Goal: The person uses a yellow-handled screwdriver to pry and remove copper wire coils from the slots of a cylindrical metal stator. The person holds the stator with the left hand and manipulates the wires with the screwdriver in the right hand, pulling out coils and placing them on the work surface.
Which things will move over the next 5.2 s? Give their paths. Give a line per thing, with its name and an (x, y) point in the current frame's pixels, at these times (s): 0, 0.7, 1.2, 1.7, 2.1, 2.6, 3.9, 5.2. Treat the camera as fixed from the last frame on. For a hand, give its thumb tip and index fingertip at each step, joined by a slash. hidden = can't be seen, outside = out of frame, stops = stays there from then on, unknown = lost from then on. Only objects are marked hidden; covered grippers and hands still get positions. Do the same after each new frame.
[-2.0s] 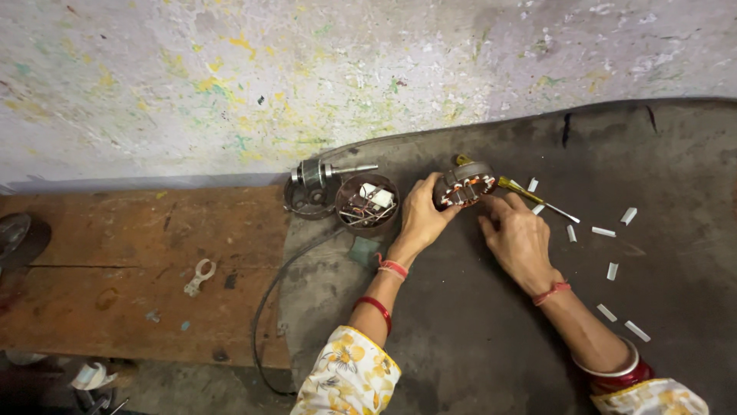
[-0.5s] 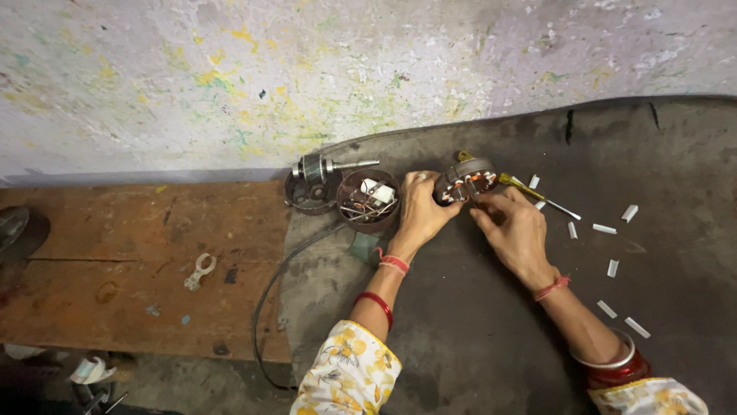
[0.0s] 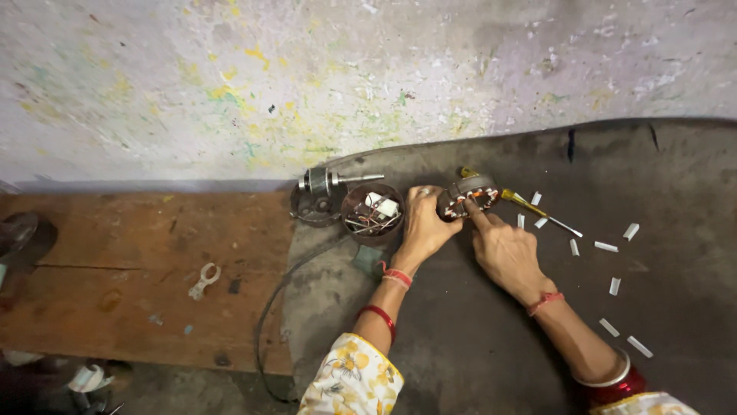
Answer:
bundle of copper wire: hidden hidden hidden (498, 252) hidden hidden hidden (506, 236)
left hand: (459, 218)/(447, 195) (462, 213)/(444, 183) (460, 219)/(445, 185) (460, 219)/(446, 187) (461, 218)/(447, 185) (462, 218)/(446, 188) (459, 219)/(447, 186) (459, 203)/(446, 179)
right hand: (479, 236)/(471, 200) (474, 236)/(470, 216) (493, 218)/(490, 215) (519, 204)/(513, 212) (482, 228)/(483, 212) (477, 219)/(480, 213) (472, 218)/(475, 211) (567, 181)/(551, 209)

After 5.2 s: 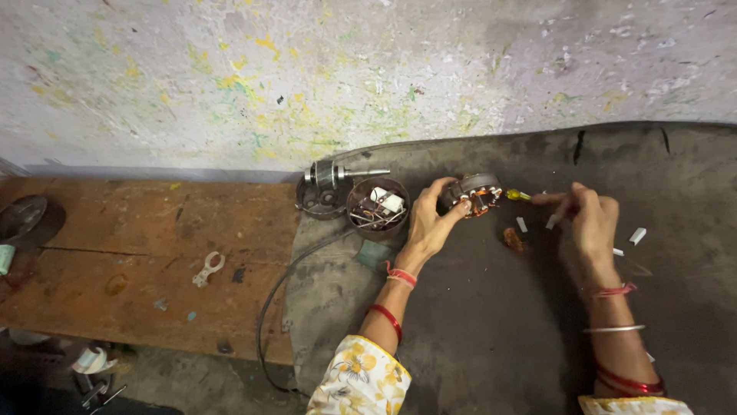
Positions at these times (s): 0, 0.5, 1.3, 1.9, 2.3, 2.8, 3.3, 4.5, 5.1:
left hand: (467, 205)/(454, 179) (467, 205)/(451, 181) (459, 209)/(448, 178) (454, 211)/(449, 187) (463, 212)/(456, 181) (463, 211)/(456, 185) (467, 218)/(453, 184) (469, 218)/(460, 195) (464, 195)/(458, 181)
right hand: (579, 186)/(561, 213) (477, 239)/(506, 212) (521, 214)/(511, 213) (475, 225)/(487, 202) (470, 221)/(472, 200) (478, 227)/(479, 209) (487, 220)/(488, 206) (493, 212)/(490, 204) (472, 223)/(474, 199)

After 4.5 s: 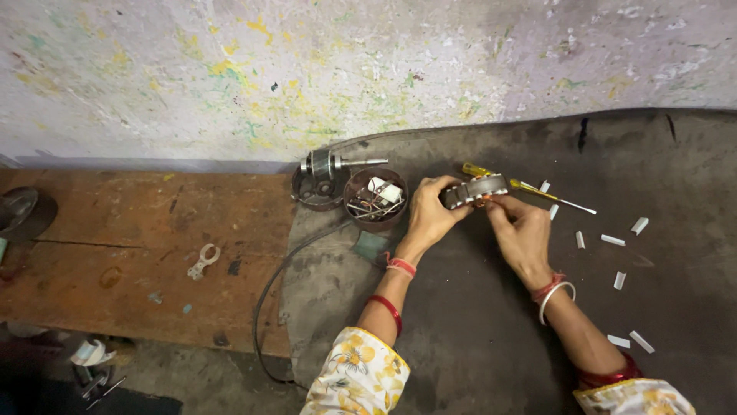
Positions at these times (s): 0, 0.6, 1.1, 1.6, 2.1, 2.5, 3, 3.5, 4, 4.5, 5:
bundle of copper wire: hidden hidden hidden hidden hidden hidden hidden (533, 235) (535, 234) (531, 240) (550, 230)
left hand: (469, 210)/(460, 186) (464, 186)/(459, 172) (460, 181)/(452, 168) (460, 181)/(454, 168) (461, 181)/(457, 172) (462, 182)/(456, 172) (461, 182)/(455, 172) (460, 183)/(454, 172) (467, 188)/(451, 169) (460, 182)/(449, 171) (461, 182)/(454, 172)
right hand: (493, 203)/(490, 195) (473, 214)/(475, 190) (471, 205)/(471, 199) (478, 207)/(481, 202) (469, 224)/(484, 197) (487, 203)/(488, 195) (537, 183)/(544, 203) (560, 177)/(572, 203) (579, 173)/(572, 198) (547, 204)/(530, 193) (468, 215)/(479, 209)

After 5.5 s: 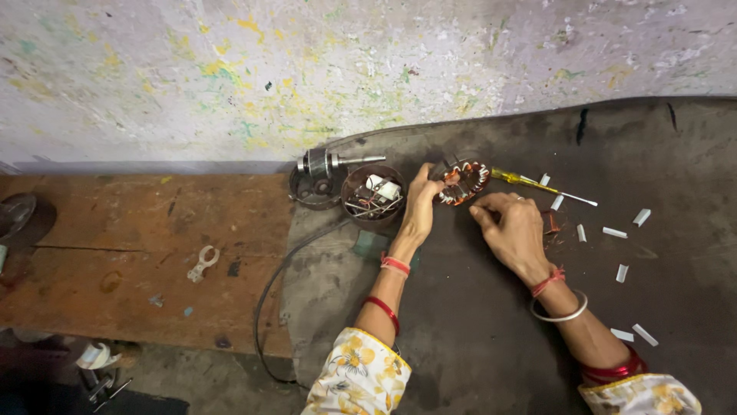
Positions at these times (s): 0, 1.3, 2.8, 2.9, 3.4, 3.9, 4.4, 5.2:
cylindrical metal stator with copper windings: (459, 180) (455, 175) (465, 184) (467, 184) (464, 183) (468, 177) (473, 173) (477, 171)
left hand: (438, 182)/(447, 175) (438, 187)/(442, 175) (447, 194)/(439, 182) (450, 193)/(439, 183) (449, 196)/(438, 173) (456, 185)/(446, 179) (472, 199)/(459, 186) (473, 202)/(470, 173)
right hand: (473, 209)/(479, 207) (464, 214)/(468, 187) (457, 229)/(451, 208) (457, 230)/(451, 208) (459, 231)/(450, 209) (458, 220)/(459, 204) (463, 217)/(480, 204) (483, 207)/(497, 195)

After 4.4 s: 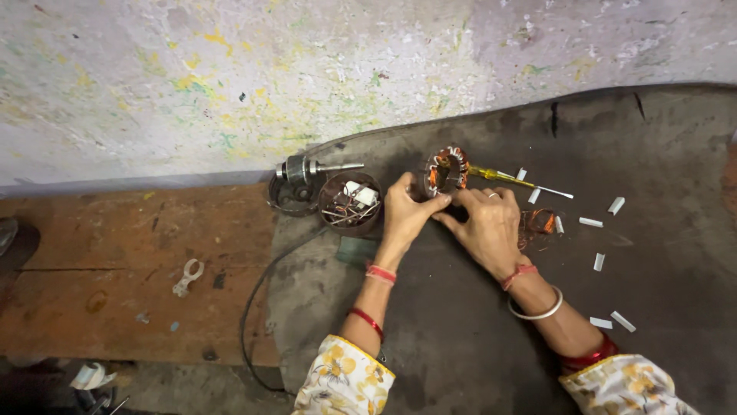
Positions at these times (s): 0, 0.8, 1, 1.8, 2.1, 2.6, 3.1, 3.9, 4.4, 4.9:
left hand: (447, 197)/(434, 185) (449, 200)/(444, 171) (450, 201)/(444, 169) (453, 196)/(440, 187) (435, 195)/(427, 180) (440, 188)/(424, 167) (439, 205)/(427, 179) stops
right hand: (438, 216)/(454, 202) (459, 204)/(471, 192) (460, 203)/(474, 195) (452, 209)/(466, 203) (465, 208)/(469, 192) (454, 214)/(461, 203) (455, 212)/(458, 207) (453, 212)/(454, 206) (459, 205)/(460, 201) (451, 225)/(451, 222)

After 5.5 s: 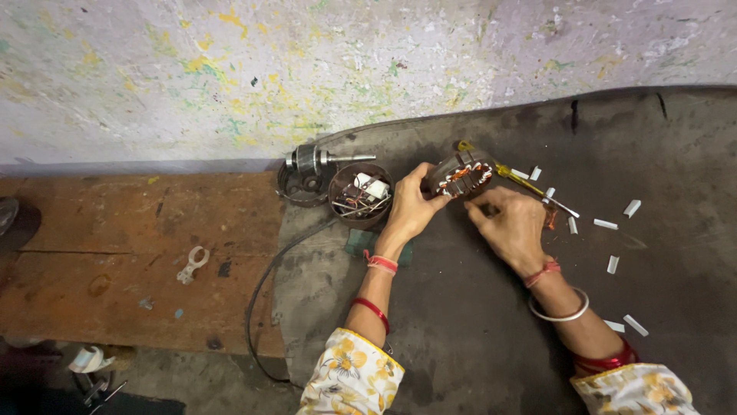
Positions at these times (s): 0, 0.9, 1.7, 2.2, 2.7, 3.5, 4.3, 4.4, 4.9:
left hand: (449, 196)/(440, 174) (450, 197)/(444, 175) (440, 161)/(440, 156) (449, 166)/(441, 152) (449, 153)/(442, 144) (443, 186)/(447, 164) (455, 192)/(435, 159) (455, 195)/(436, 159) (453, 193)/(443, 168)
right hand: (468, 207)/(474, 202) (458, 204)/(461, 198) (468, 207)/(469, 203) (467, 208)/(474, 205) (463, 203)/(471, 199) (477, 185)/(478, 186) (529, 186)/(528, 198) (537, 182)/(535, 192) (468, 208)/(460, 174)

